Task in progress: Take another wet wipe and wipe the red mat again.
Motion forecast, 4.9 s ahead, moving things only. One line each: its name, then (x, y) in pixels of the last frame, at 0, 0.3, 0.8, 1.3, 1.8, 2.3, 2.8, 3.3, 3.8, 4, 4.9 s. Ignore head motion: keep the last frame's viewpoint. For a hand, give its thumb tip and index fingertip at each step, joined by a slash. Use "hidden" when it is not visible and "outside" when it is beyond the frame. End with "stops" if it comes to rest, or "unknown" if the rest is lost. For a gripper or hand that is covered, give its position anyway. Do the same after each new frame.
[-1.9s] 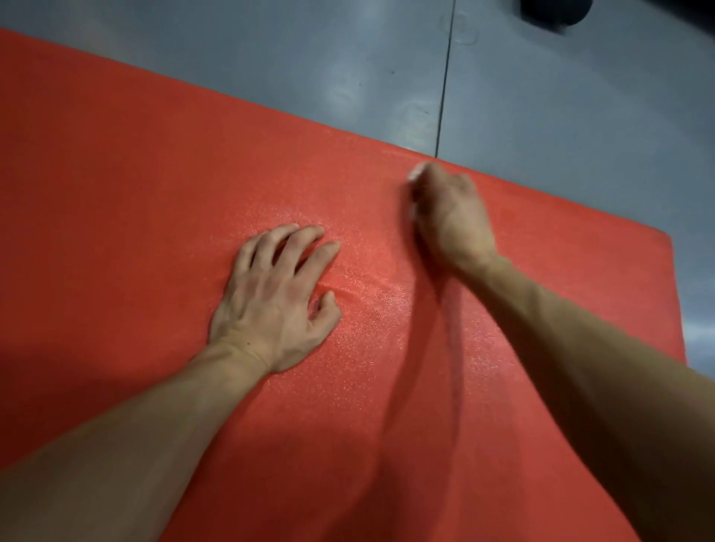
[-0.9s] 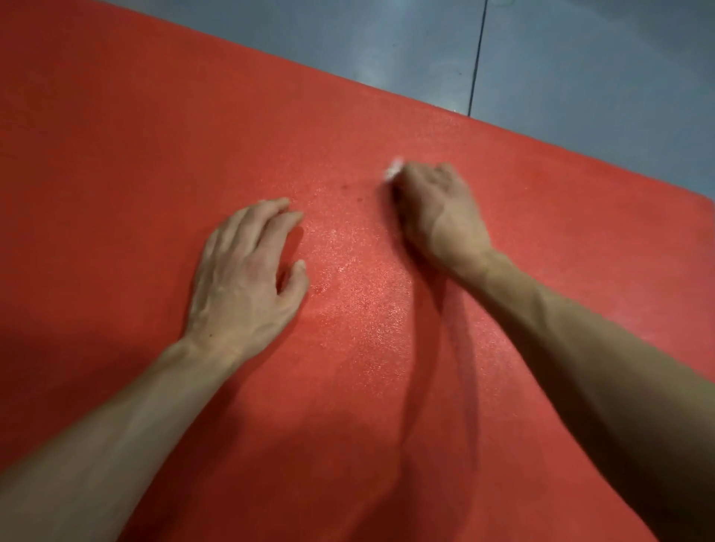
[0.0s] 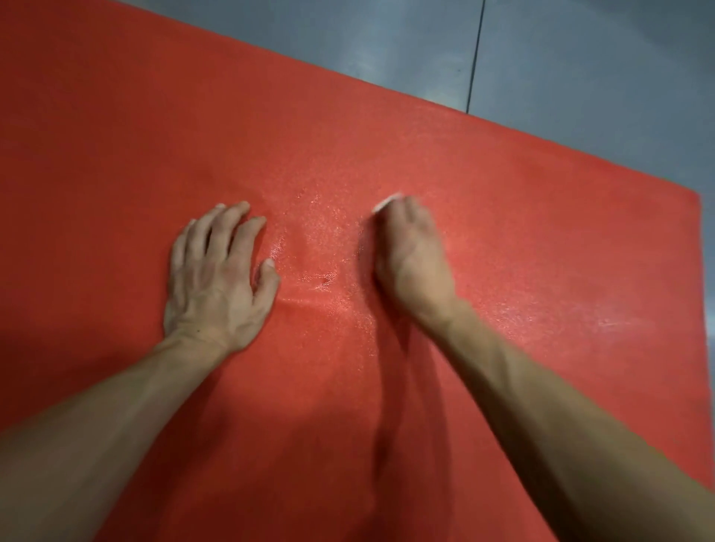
white wet wipe: (387, 203) (503, 204) (506, 240) (529, 257) (485, 272) (476, 294) (415, 308) (407, 307) (391, 334) (305, 444) (468, 527)
left hand: (266, 259)/(253, 219) (265, 260)/(252, 220) (263, 259)/(251, 219) (265, 259)/(253, 220) (264, 258)/(252, 218) (266, 258)/(254, 219) (265, 258)/(253, 218) (264, 257)/(252, 219) (256, 268)/(251, 226) (235, 329)/(238, 285) outside/(186, 424)
right hand: (388, 230)/(387, 221) (504, 220)/(506, 217) (508, 256)/(510, 254) (533, 274)/(531, 269) (489, 288)/(489, 287) (480, 312)/(482, 315) (419, 328)/(424, 319) (409, 329)/(414, 319) (396, 350)/(403, 350) (314, 484)/(310, 452) outside

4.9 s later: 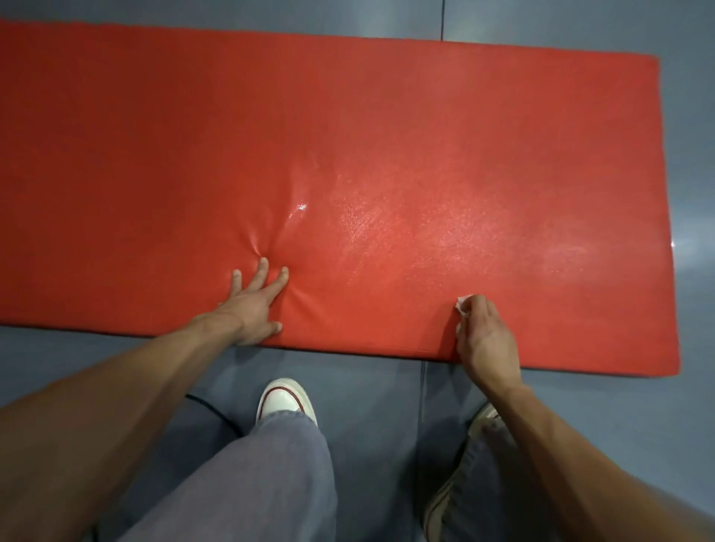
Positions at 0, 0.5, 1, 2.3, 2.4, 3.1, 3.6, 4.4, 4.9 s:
white wet wipe: (464, 305) (437, 334) (390, 328) (242, 318) (218, 312) (170, 314) (350, 309) (363, 253) (290, 285)
left hand: (279, 329)/(284, 268) (276, 323)/(285, 268) (271, 311)/(282, 265) (189, 278)/(202, 273) (169, 277)/(181, 270) (113, 280)/(126, 267) (153, 275)/(163, 265) (183, 277)/(193, 274) (183, 277)/(193, 274)
right hand: (468, 320)/(466, 314) (445, 346)/(444, 350) (393, 333)/(400, 337) (249, 327)/(253, 325) (221, 318)/(226, 319) (179, 320)/(187, 316) (351, 318)/(360, 320) (365, 258)/(374, 255) (299, 291)/(295, 283)

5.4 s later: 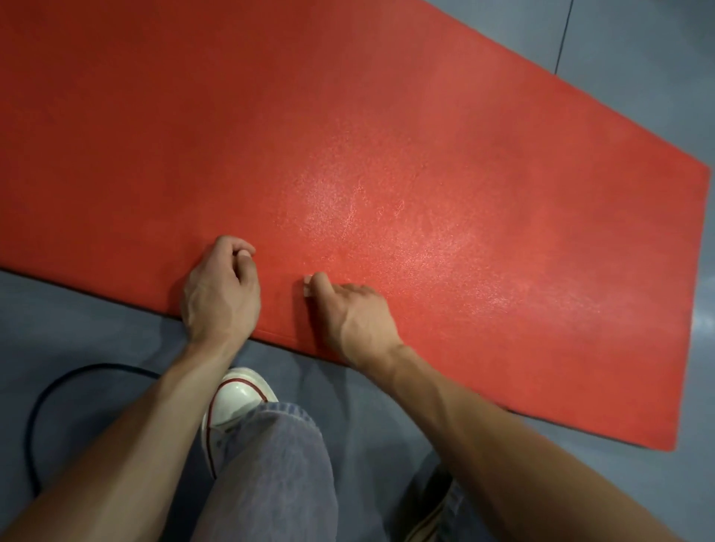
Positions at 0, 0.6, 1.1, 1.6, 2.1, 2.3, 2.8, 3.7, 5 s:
white wet wipe: (307, 286) (350, 253) (384, 227) (386, 197) (457, 176) (365, 201) (379, 174) (434, 123) (542, 91)
left hand: (239, 253)/(250, 250) (242, 252)/(251, 250) (296, 237)/(301, 236) (330, 161)/(342, 152) (343, 125)/(348, 98) stops
right hand: (319, 303)/(317, 291) (350, 269)/(344, 265) (392, 232)/(392, 235) (391, 201)/(390, 202) (462, 182)/(458, 179) (373, 210)/(367, 207) (386, 185)/(384, 178) (435, 130)/(437, 128) (545, 88)/(550, 99)

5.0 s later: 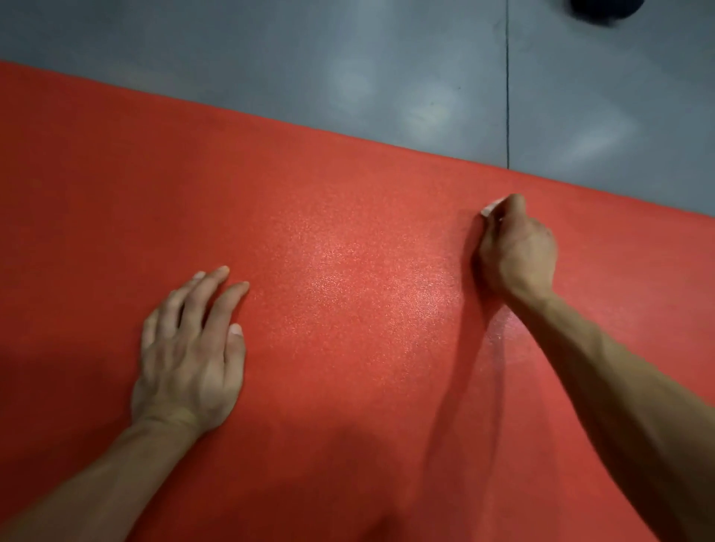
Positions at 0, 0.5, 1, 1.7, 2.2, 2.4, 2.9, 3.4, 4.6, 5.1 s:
white wet wipe: (492, 209) (486, 196) (465, 174) hidden hidden hidden hidden hidden (382, 149) (284, 130)
right hand: (494, 209)/(504, 214) (489, 199)/(500, 200) (473, 174)/(482, 176) (411, 152)/(411, 148) (334, 132)/(339, 124) (441, 154)/(444, 152) (354, 129)/(356, 125) (203, 91)/(199, 92) (385, 156)/(397, 155) (284, 124)/(301, 130)

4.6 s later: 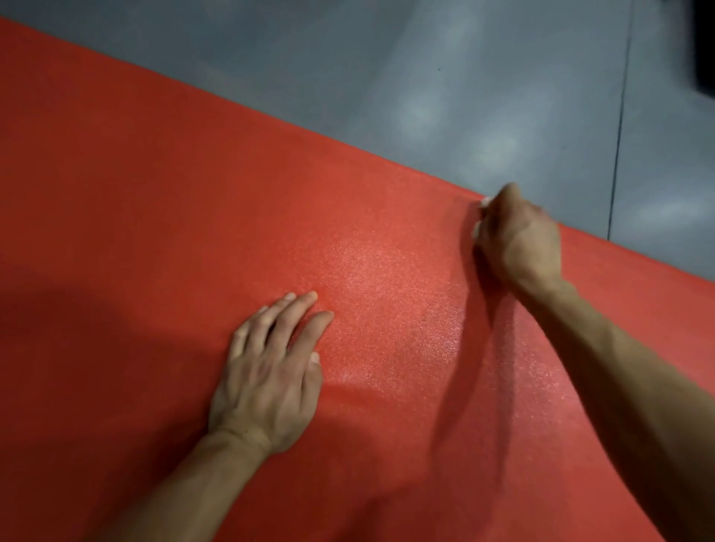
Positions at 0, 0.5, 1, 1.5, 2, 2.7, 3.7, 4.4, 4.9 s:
white wet wipe: (485, 204) (393, 172) (359, 185) (324, 199) (287, 214) (309, 256) outside (231, 395) (256, 305)
left hand: (309, 356)/(322, 316) (308, 358)/(323, 315) (309, 359)/(323, 315) (309, 362)/(323, 318) (309, 359)/(323, 315) (307, 361)/(318, 319) outside/(92, 536) outside outside
right hand: (487, 211)/(499, 213) (396, 167)/(409, 174) (319, 204)/(330, 207) (305, 186)/(314, 191) (287, 213)/(300, 215) (322, 260)/(328, 263) outside (267, 332)/(283, 337) (261, 302)/(277, 305)

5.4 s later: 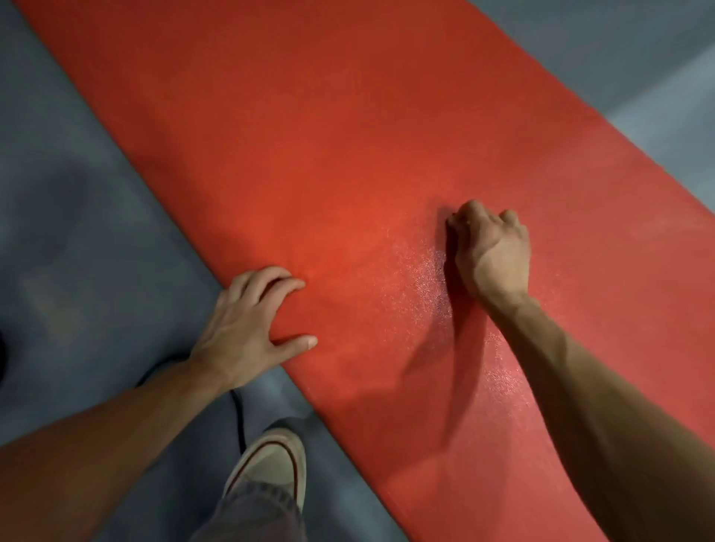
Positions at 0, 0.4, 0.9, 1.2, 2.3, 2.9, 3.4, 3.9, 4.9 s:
white wet wipe: (451, 220) hidden hidden hidden (330, 449) (309, 459) (223, 317) (283, 412) hidden
left hand: (315, 339)/(301, 283) (312, 328)/(301, 280) (313, 326)/(301, 279) (311, 327)/(296, 281) (217, 326)/(259, 294) (216, 264)/(245, 241) (221, 234)/(243, 239) (208, 259)/(235, 254) (201, 244)/(226, 244)
right hand: (462, 217)/(468, 229) (398, 319)/(401, 323) (335, 458)/(324, 445) (376, 401)/(376, 403) (334, 445)/(321, 434) (302, 451)/(308, 449) (228, 306)/(233, 310) (278, 399)/(270, 399) (282, 282)/(281, 274)

